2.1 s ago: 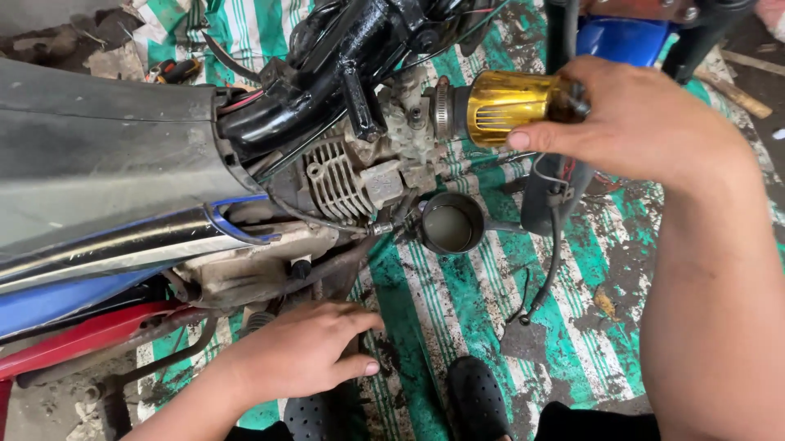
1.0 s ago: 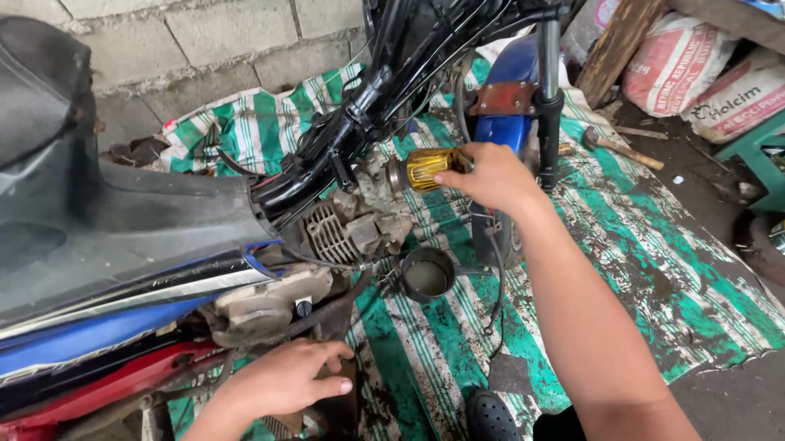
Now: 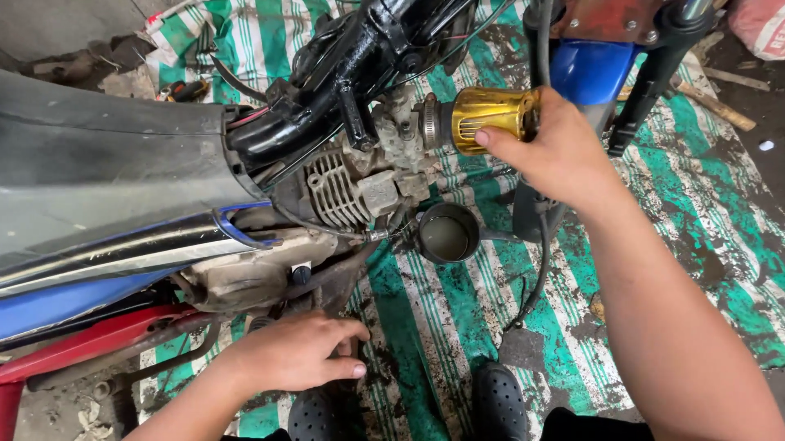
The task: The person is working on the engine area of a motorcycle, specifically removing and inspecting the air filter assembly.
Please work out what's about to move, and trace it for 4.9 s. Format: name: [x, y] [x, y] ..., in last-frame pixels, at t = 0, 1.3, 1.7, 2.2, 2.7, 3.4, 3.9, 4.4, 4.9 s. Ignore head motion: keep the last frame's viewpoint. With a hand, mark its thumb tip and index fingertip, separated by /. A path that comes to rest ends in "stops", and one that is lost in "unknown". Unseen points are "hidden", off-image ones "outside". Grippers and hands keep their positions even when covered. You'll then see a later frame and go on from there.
gold air filter cover: [493, 120] [536, 110] [586, 114] [625, 125] [659, 130] [545, 108] [505, 113] [552, 98] [507, 112]
left hand: [363, 370]/[367, 343] [355, 372]/[360, 340] [345, 368]/[350, 338] [336, 361]/[342, 334] [337, 354]/[342, 325] stops
right hand: [483, 134]/[513, 117] [536, 119]/[528, 98] [616, 122]/[558, 103] [627, 134]/[544, 101] [631, 140]/[542, 102] [537, 129]/[566, 102] [497, 144]/[527, 88] [540, 129]/[569, 69] [495, 137]/[533, 87]

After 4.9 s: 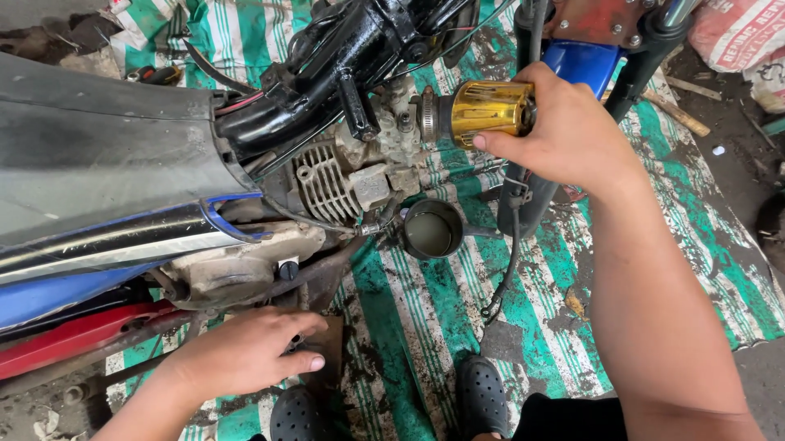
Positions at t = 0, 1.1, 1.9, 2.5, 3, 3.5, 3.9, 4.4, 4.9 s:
gold air filter cover: [491, 114] [488, 113] [489, 121] [481, 121] [488, 122] [484, 150] [479, 141] [484, 147] [488, 158]
black rubber intake elbow with hose clamp: [437, 116] [437, 116] [437, 116] [437, 116] [427, 118] [420, 118] [434, 123] [434, 123] [438, 129]
left hand: [320, 358]/[323, 327] [328, 356]/[330, 328] [331, 358]/[334, 333] [450, 229]/[447, 171] [449, 171]/[486, 90] [473, 132]/[491, 116] [451, 167]/[425, 175] [461, 124]/[467, 124] [442, 140]/[445, 143]
right hand: [479, 139]/[516, 90] [476, 136]/[496, 89] [522, 144]/[466, 126] [517, 115]/[460, 121] [537, 94]/[480, 163] [510, 118]/[493, 126] [507, 110]/[506, 116] [530, 102]/[531, 111] [479, 126]/[486, 112]

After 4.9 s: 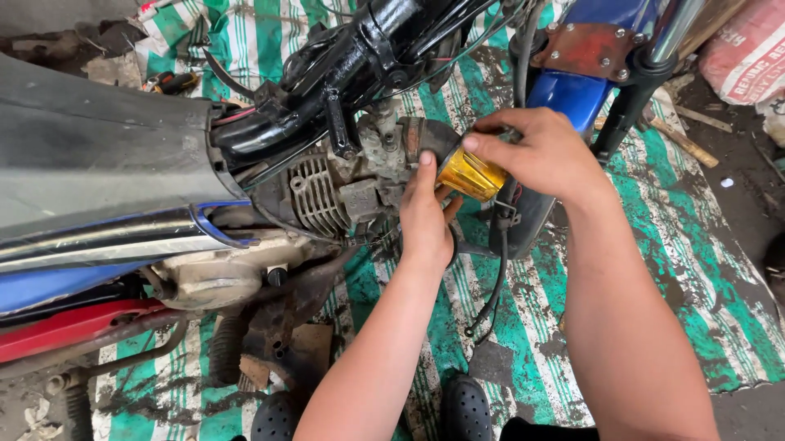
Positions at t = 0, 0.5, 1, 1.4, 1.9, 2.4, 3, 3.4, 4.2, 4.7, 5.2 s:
gold air filter cover: [473, 172] [477, 170] [474, 168] [471, 166] hidden hidden [445, 186] [418, 278] [478, 328] [507, 324] [514, 323]
black rubber intake elbow with hose clamp: [428, 141] [430, 132] [428, 133] [433, 136] [434, 134] [434, 162] [469, 218] [469, 288] [478, 263] [509, 257] [516, 258]
left hand: [428, 151]/[436, 155] [485, 256]/[468, 246] outside/[356, 434] outside/[349, 396] outside/[350, 387] outside/[342, 392] [360, 395]/[373, 351] [337, 383]/[350, 346] [378, 251]/[376, 230] [401, 110]/[386, 109] [398, 104]/[384, 107]
right hand: [464, 140]/[473, 127] [427, 164]/[453, 120] [427, 171]/[453, 113] [431, 168]/[446, 132] [435, 163]/[455, 117] [423, 181]/[456, 160] [451, 252]/[459, 190] [455, 331]/[451, 272] [460, 275]/[476, 263] [486, 269]/[502, 257] [493, 273]/[507, 251]

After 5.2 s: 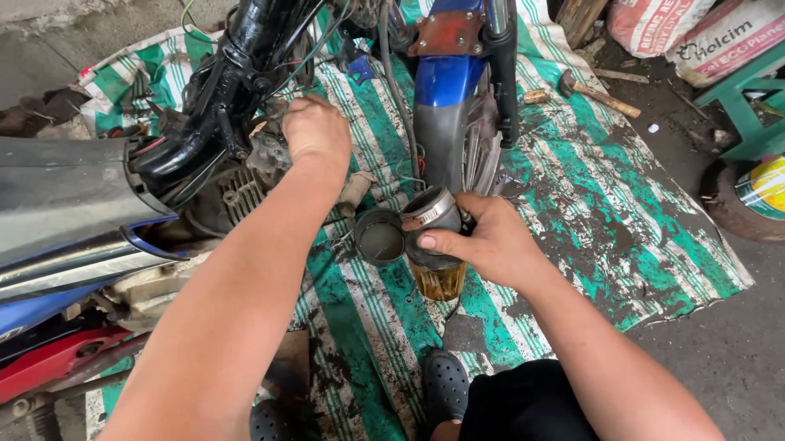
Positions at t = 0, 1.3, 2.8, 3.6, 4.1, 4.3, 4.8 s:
gold air filter cover: [438, 277] hidden hidden [386, 380] [389, 388] [399, 380] [397, 386]
black rubber intake elbow with hose clamp: [432, 222] [370, 262] [347, 331] [360, 343] [359, 355] [365, 344] [363, 351]
small black rubber adapter ring: hidden [273, 271] [283, 342] [313, 353] [307, 363] [312, 352] [303, 357]
left hand: [323, 114]/[312, 119] [308, 289]/[287, 282] [338, 364]/[349, 285] [362, 341]/[369, 310] [362, 331]/[375, 314] [363, 338]/[377, 305] [358, 374]/[376, 310]
right hand: [407, 236]/[426, 218] [368, 303]/[362, 239] [346, 378]/[333, 329] [363, 380]/[343, 329] [360, 391]/[368, 347] [366, 376]/[358, 342] [364, 375]/[345, 345]

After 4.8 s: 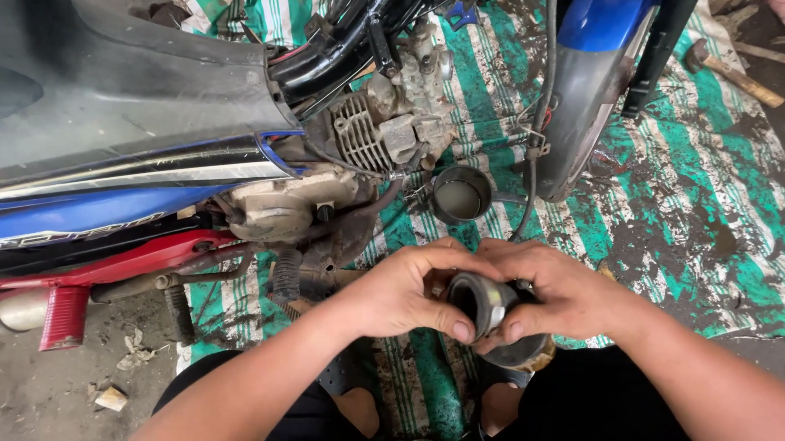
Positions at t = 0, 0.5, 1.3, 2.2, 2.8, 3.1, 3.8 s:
gold air filter cover: [532, 354] [532, 354] [495, 242] [549, 185] [549, 188] [555, 187] [566, 202]
black rubber intake elbow with hose clamp: [485, 311] [480, 310] [434, 225] [492, 169] [494, 175] [496, 172] [494, 180]
left hand: [471, 332]/[493, 272] [458, 341]/[482, 273] [428, 242]/[412, 210] [459, 325]/[462, 301] [432, 273]/[419, 217] [413, 235]/[389, 186] [395, 197]/[354, 148]
right hand: [506, 335]/[465, 301] [498, 314]/[468, 311] [488, 270]/[471, 224] [556, 193]/[546, 179] [557, 191]/[551, 185] [565, 189]/[561, 186] [583, 212]/[566, 190]

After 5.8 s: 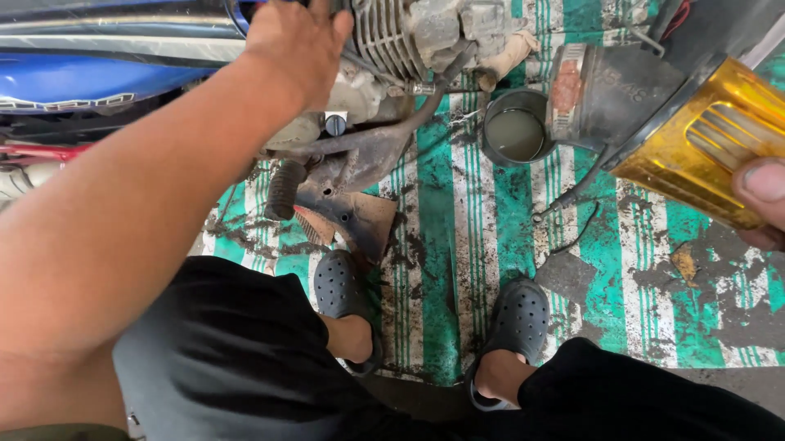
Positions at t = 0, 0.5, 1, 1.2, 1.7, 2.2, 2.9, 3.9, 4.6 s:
gold air filter cover: hidden hidden [715, 141] [707, 137] [699, 140] [707, 149] [682, 151] [665, 148] [661, 140]
black rubber intake elbow with hose clamp: hidden hidden [605, 103] [598, 101] [594, 107] [602, 111] [584, 120] [573, 117] [570, 112]
left hand: [321, 93]/[336, 22] [265, 73]/[290, 5] [386, 141]/[389, 88] [386, 133]/[391, 86] [389, 111]/[385, 70] [358, 102]/[397, 62] [398, 99]/[398, 93] [409, 97]/[421, 62] [400, 71]/[415, 79]

